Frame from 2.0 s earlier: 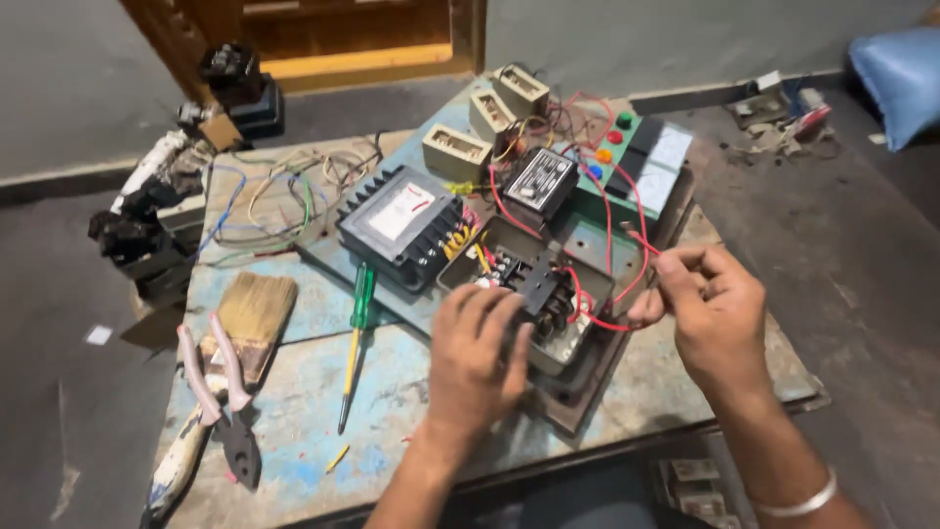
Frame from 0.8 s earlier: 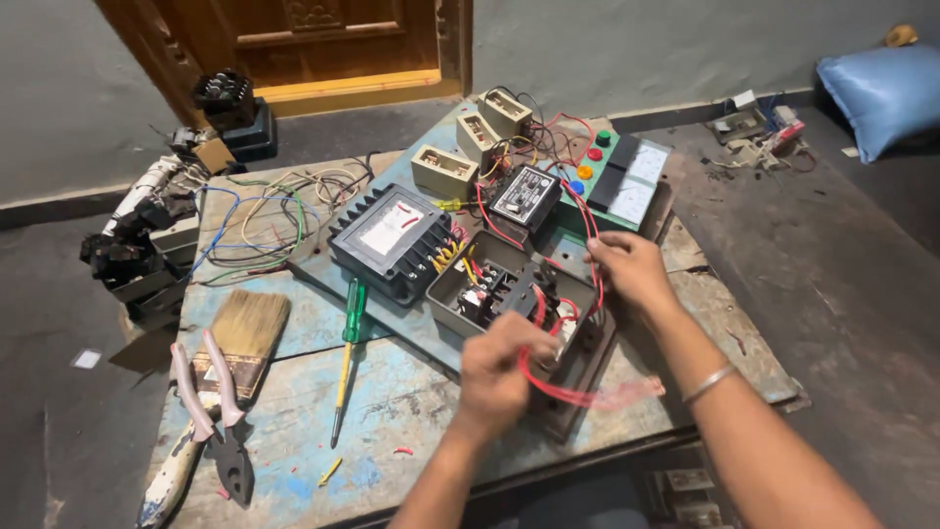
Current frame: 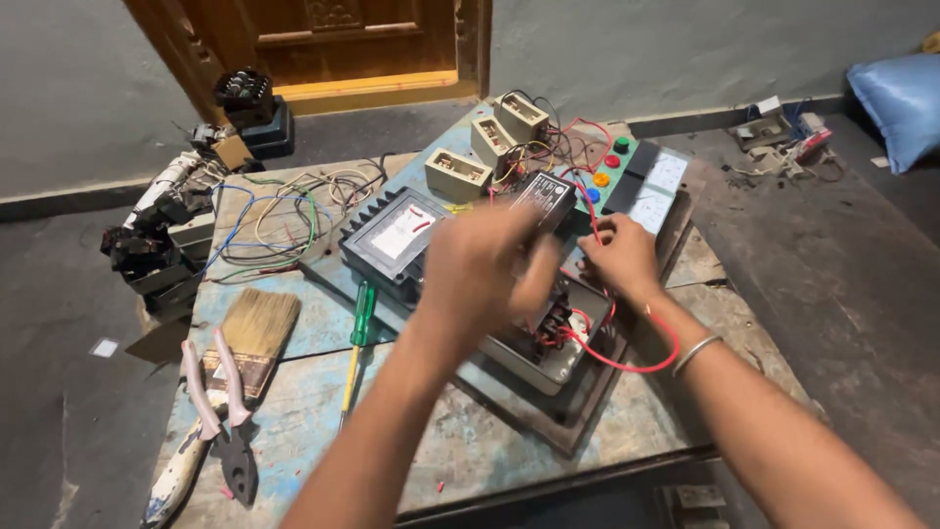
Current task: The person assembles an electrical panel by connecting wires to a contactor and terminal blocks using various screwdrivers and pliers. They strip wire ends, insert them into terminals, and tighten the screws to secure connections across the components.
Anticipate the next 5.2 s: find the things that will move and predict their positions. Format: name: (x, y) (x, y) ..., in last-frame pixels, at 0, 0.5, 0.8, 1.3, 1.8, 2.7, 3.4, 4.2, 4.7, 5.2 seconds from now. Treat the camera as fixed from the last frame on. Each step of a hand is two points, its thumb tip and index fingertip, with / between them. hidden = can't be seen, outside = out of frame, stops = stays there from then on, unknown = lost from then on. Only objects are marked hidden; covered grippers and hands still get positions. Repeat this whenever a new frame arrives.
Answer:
long red wire: (598, 235) (579, 219) (572, 224) (573, 238) (579, 260) (613, 273) (630, 309) (612, 314) stops
short red wire with stripped end: (646, 369) (646, 369) (646, 369) (646, 369) (646, 369) (645, 368) (547, 305) (454, 324) (423, 314) (430, 268)
left hand: (542, 248)/(536, 241) (569, 239)/(566, 173) (568, 235)/(574, 179) (571, 232)/(581, 189) (571, 236)/(578, 201) (649, 406)/(646, 364) (552, 317)/(509, 333) (457, 319)/(436, 367) (405, 292)/(430, 328) (433, 257)/(463, 274)
right hand: (584, 239)/(592, 230) (574, 230)/(584, 231) (574, 232)/(577, 236) (579, 244)/(578, 244) (577, 265)/(593, 272) (622, 278)/(610, 292) (620, 317)/(615, 327) (613, 307)/(609, 319) (616, 310)/(608, 299) (615, 336)/(616, 322)

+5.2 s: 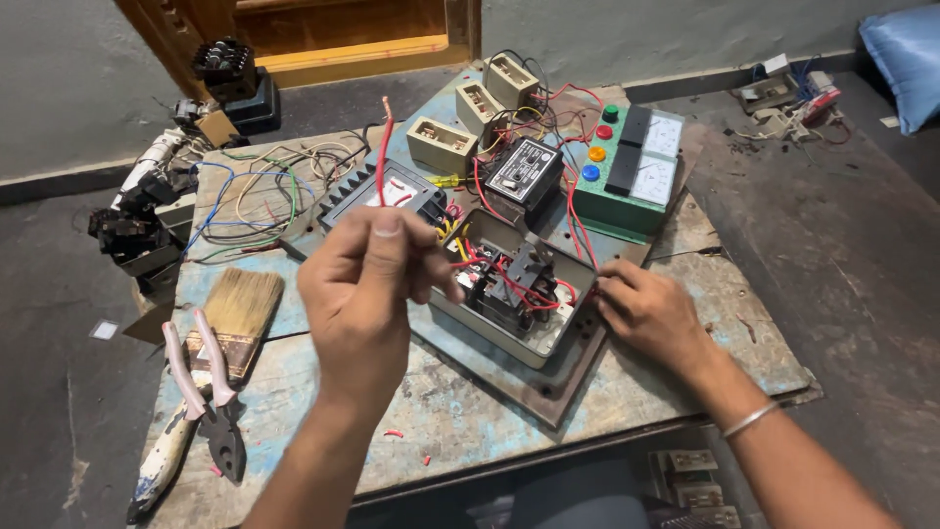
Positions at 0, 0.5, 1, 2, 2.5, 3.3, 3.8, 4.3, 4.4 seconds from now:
green-handled screwdriver with yellow shaft: (341, 303) (341, 303) (341, 303) (341, 303) (341, 303) (324, 343) (620, 371) (647, 321) (648, 320)
long red wire: (598, 275) (664, 249) (683, 234) (591, 341) (585, 355) (615, 358) (635, 351) (661, 346) (658, 347)
short red wire with stripped end: (394, 235) (497, 283) (505, 293) (526, 305) stops
left hand: (390, 222)/(427, 240) (499, 288)/(514, 295) (516, 303)/(508, 299) (574, 404)/(585, 376) (579, 428)/(596, 379) (336, 343)/(331, 348) (597, 408)/(599, 383) (633, 327)/(630, 324) (634, 325)/(631, 326)
right hand: (600, 303)/(601, 288) (656, 242)/(659, 228) (675, 241)/(658, 249) (628, 383)/(602, 341) (625, 411)/(615, 386) (636, 401)/(632, 369) (690, 399)/(667, 365) (712, 383)/(705, 358) (709, 381)/(702, 361)

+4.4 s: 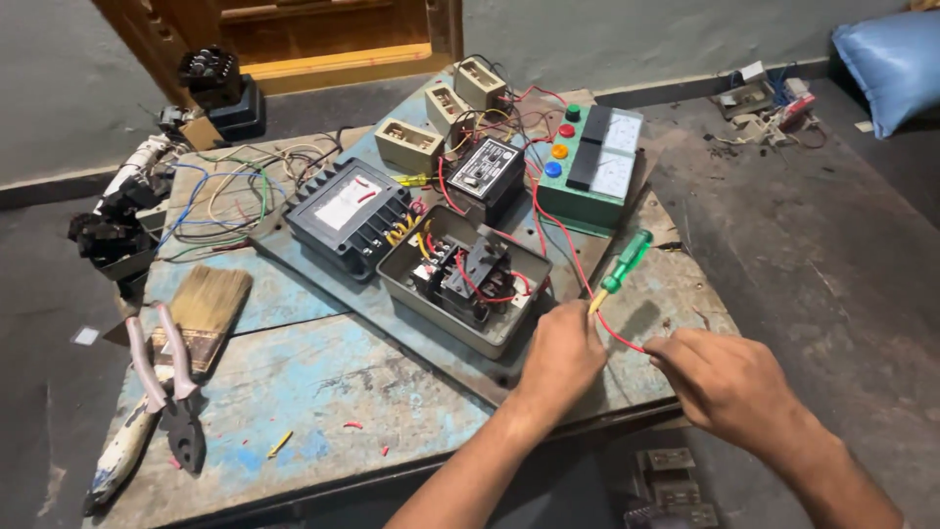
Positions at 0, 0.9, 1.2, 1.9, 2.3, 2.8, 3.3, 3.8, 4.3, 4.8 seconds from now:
green-handled screwdriver with yellow shaft: (596, 304) (616, 297) (610, 289) (626, 300) (621, 331) (600, 298) (604, 299) (613, 307) (612, 270) (612, 293)
long red wire: (614, 335) (616, 286) (609, 282) (645, 296) (578, 313) (629, 264) (622, 310) (614, 289) (583, 274) (627, 326)
left hand: (593, 314)/(592, 316) (615, 306)/(602, 314) (612, 298)/(596, 306) (638, 322)/(642, 314) (641, 347)/(637, 347) (578, 332)/(559, 322) (578, 336)/(588, 305) (622, 319)/(597, 318) (612, 287)/(600, 273) (594, 327)/(599, 297)
right hand: (660, 367)/(653, 347) (614, 268)/(625, 278) (612, 262)/(616, 273) (698, 317)/(688, 299) (659, 343)/(648, 323) (698, 288)/(709, 254) (683, 340)/(677, 321) (628, 267)/(656, 246) (620, 292)/(608, 291) (675, 355)/(667, 338)

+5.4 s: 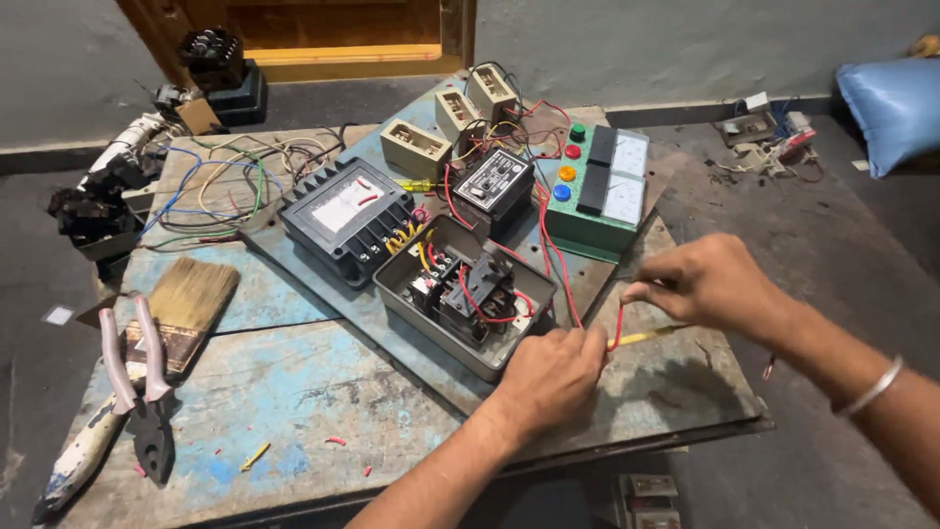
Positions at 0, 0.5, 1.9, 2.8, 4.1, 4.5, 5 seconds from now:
green-handled screwdriver with yellow shaft: (617, 342) (633, 341) (652, 305) (642, 297) (637, 288) (650, 298) (637, 279)
long red wire: (618, 326) (598, 313) (625, 287) (650, 313) (640, 301) (640, 299) (629, 286)
left hand: (594, 362)/(590, 346) (621, 358)/(612, 336) (613, 332)/(631, 293) (604, 336)/(625, 287) (601, 315)/(622, 278) (624, 316)/(625, 291) (611, 306)/(615, 272)
right hand: (624, 299)/(641, 280) (596, 303)/(617, 291) (619, 268)/(621, 262) (694, 345)/(690, 326) (677, 329)/(684, 316) (633, 268)/(640, 255) (632, 332)/(642, 345)

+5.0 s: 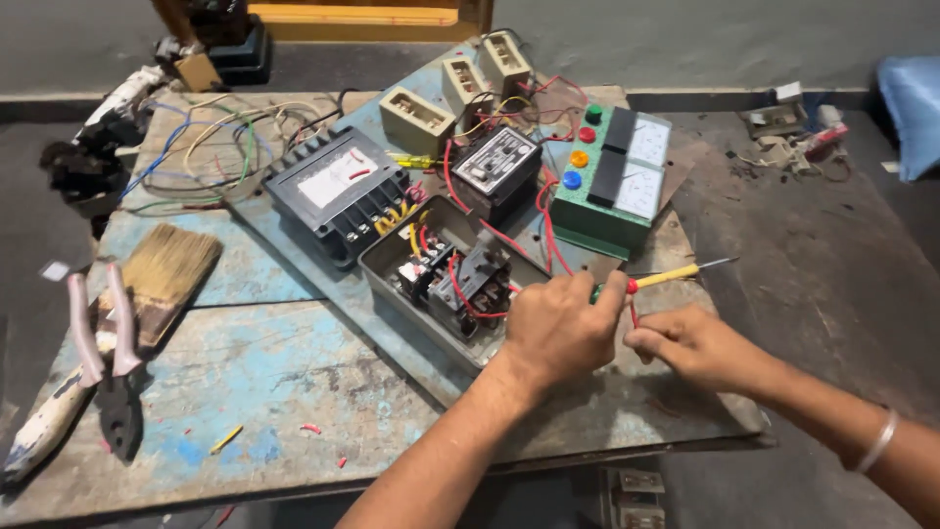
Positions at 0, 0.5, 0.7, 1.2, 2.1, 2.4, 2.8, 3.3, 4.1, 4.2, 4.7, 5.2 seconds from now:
green-handled screwdriver with yellow shaft: (642, 282) (661, 299) (643, 280) (633, 278) (639, 253) (628, 286) (635, 296) (640, 265) (595, 281) (574, 268) (487, 323) (274, 347)
long red wire: (632, 288) (650, 300) (632, 284) (624, 281) (627, 257) (628, 285) (631, 293) (634, 265) (630, 272) (627, 263) (659, 267) (635, 272)
left hand: (610, 310)/(618, 273) (627, 317)/(635, 290) (621, 304)/(624, 274) (595, 309)/(608, 271) (616, 276)/(607, 256) (589, 305)/(603, 273) (596, 314)/(590, 301) (626, 287)/(598, 273) (576, 278)/(558, 273) (559, 273)/(539, 263) (478, 335)/(451, 318) (268, 373)/(247, 356)
right hand: (631, 336)/(641, 350) (651, 282)/(653, 276) (630, 281)/(628, 305) (655, 292)/(661, 277) (642, 282)/(635, 294) (653, 294)/(654, 289) (663, 304)/(652, 294) (658, 288)/(663, 274) (689, 261)/(675, 246) (696, 257)/(680, 245) (725, 297)/(704, 273) (644, 305)/(660, 276)

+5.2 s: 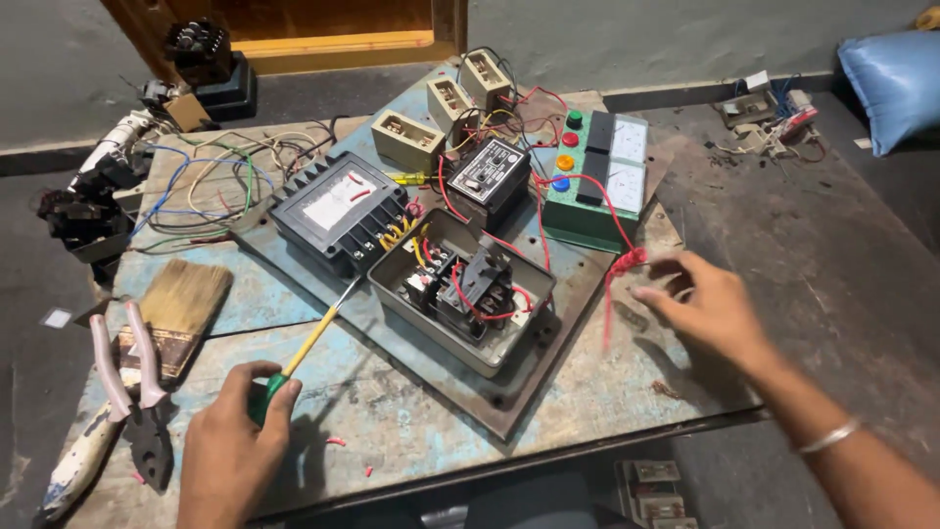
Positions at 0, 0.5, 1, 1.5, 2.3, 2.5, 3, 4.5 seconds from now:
green-handled screwdriver with yellow shaft: (295, 361) (293, 368) (282, 383) (282, 383) (282, 383) (282, 383) (282, 383) (526, 388)
long red wire: (629, 260) (626, 292) (590, 321) (550, 341) (540, 336) (544, 345) (571, 329) (676, 286)
left hand: (292, 387)/(269, 373) (291, 397)/(272, 374) (481, 406)/(465, 381) (529, 355)/(526, 339) (519, 346)/(522, 353) (539, 348)/(538, 361) (543, 347)/(551, 353) (503, 428)/(489, 392)
right hand: (641, 289)/(653, 261) (639, 271)/(625, 262) (617, 306)/(599, 300) (579, 334)/(559, 330) (551, 359)/(562, 331) (549, 379)/(551, 329) (616, 316)/(622, 294) (677, 319)/(668, 268)

